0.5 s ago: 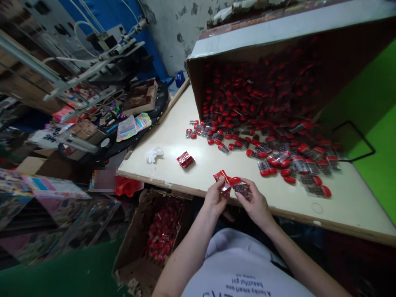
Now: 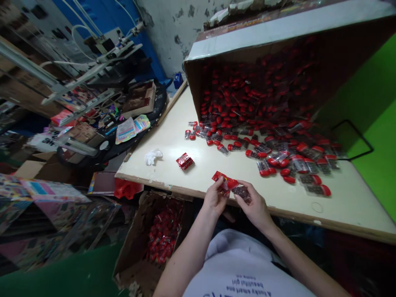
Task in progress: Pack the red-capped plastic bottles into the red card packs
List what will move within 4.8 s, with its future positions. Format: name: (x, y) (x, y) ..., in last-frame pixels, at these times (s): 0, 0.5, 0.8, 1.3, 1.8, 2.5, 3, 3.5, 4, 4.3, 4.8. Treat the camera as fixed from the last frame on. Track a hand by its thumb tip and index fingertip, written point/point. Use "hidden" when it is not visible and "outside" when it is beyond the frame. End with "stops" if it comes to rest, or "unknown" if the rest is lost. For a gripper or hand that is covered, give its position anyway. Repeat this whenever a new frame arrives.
red-capped clear plastic bottle: (240, 190) (242, 188) (239, 189) (238, 190) (237, 189) (235, 190) (231, 189) (229, 188) stops
left hand: (222, 177)/(224, 180) (221, 176)/(223, 178) (223, 177)/(225, 180) (229, 181)/(231, 181) (230, 181)/(232, 181) (234, 183)/(235, 178) (226, 179)/(230, 179) (226, 179)/(229, 179) (225, 180)/(226, 181) (222, 179)/(226, 180) (221, 179)/(225, 181)
right hand: (238, 195)/(237, 182) (239, 194)/(241, 181) (236, 195)/(239, 182) (235, 195)/(237, 184) (235, 194)/(236, 183) (233, 195)/(233, 182) (232, 192)/(231, 181) (233, 190)/(232, 186) (231, 192)/(230, 184) (232, 190)/(231, 183) (231, 188)/(230, 184)

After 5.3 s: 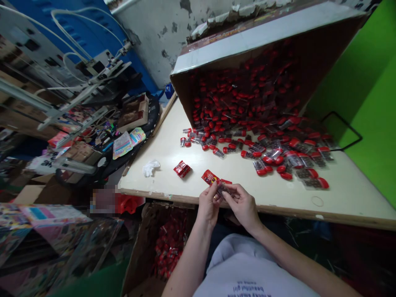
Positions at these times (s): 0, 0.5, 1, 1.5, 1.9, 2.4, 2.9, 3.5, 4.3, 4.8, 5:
red-capped clear plastic bottle: (223, 191) (223, 190) (222, 191) (222, 190) (218, 190) (218, 190) (200, 195) hidden hidden hidden hidden
red card pack: (212, 180) (212, 180) (211, 182) (214, 182) (214, 185) (216, 187) (198, 193) hidden hidden hidden hidden
red-capped clear plastic bottle: (260, 167) (260, 167) (260, 167) (260, 167) (260, 167) (260, 167) (260, 167) (256, 170) (232, 184) (235, 185) (238, 185)
left hand: (216, 184)/(221, 184) (218, 185)/(223, 184) (218, 187)/(222, 187) (219, 187)/(225, 189) (217, 185)/(225, 187) (221, 192)/(227, 191) (203, 198)/(207, 197) (209, 195)/(206, 196) (216, 190)/(219, 190) (214, 187)/(213, 191) (216, 186)/(214, 191)
right hand: (225, 194)/(225, 188) (225, 195)/(225, 188) (225, 196)/(224, 188) (224, 191)/(229, 188) (225, 202)/(225, 183) (226, 199)/(223, 187) (236, 189)/(234, 178) (254, 169)/(252, 159) (228, 184)/(230, 177) (236, 185)/(240, 183) (239, 184)/(242, 178)

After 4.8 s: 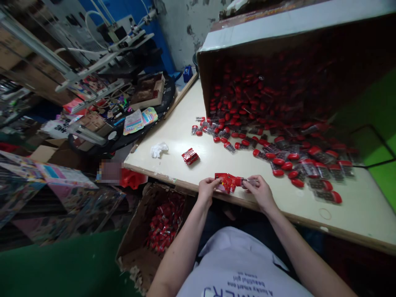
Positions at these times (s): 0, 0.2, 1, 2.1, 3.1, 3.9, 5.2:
red-capped clear plastic bottle: (243, 181) (247, 182) (241, 181) (246, 182) (243, 186) (233, 192) (234, 192)
left hand: (221, 179)/(219, 183) (224, 178)/(221, 183) (234, 186)/(236, 188) (225, 177)/(226, 178) (220, 174)/(221, 176) stops
right hand: (244, 181)/(248, 180) (249, 181)/(251, 176) (234, 180)/(233, 180) (249, 183)/(246, 176) (245, 188)/(242, 181) (236, 194)/(234, 187) (238, 194)/(235, 188)

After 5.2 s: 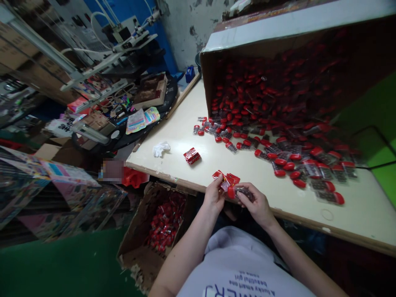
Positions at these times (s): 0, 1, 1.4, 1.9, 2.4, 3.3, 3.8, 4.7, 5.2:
red-capped clear plastic bottle: (236, 191) (237, 190) (233, 190) (234, 190) (234, 191) (229, 190) (227, 189) (228, 189) (224, 189)
left hand: (222, 175)/(223, 178) (224, 180)/(224, 181) (224, 180)/(223, 181) (227, 183)/(229, 188) (227, 183)/(229, 188) (225, 184)/(226, 185) (223, 184)/(225, 185) (223, 184)/(226, 187) (221, 181)/(223, 181)
right hand: (240, 193)/(237, 187) (240, 190)/(238, 185) (235, 193)/(237, 187) (235, 193)/(238, 189) (233, 194)/(238, 189) (231, 194)/(234, 189) (229, 195)/(232, 190) (230, 193)/(233, 189) (230, 191)/(229, 188)

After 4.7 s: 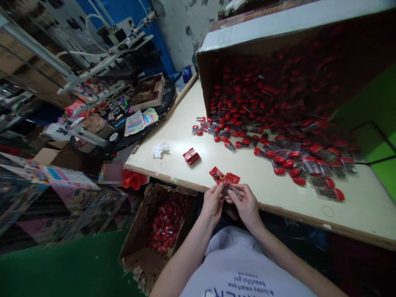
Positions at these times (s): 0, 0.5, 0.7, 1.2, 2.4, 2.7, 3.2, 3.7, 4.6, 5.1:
red-capped clear plastic bottle: (228, 189) (225, 188) (224, 188) (225, 188) (225, 190) (225, 188) (225, 190) (225, 188) (223, 184) (220, 184)
red card pack: (218, 177) (214, 176) (214, 176) (216, 176) (218, 179) (218, 179) (219, 182) stops

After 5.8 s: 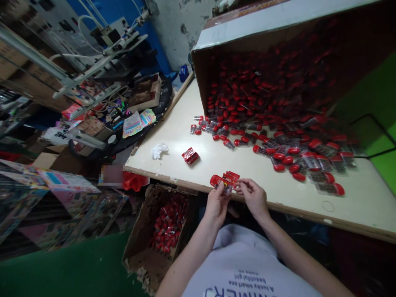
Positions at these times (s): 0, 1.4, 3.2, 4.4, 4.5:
red-capped clear plastic bottle: (278, 164) (278, 164) hidden (259, 185) (260, 186)
left hand: (224, 183)/(228, 184) (228, 184)/(232, 184) (176, 195)/(178, 197) (217, 178)/(220, 176) (218, 179)/(221, 174)
right hand: (240, 184)/(237, 181) (232, 196)/(230, 182) unknown

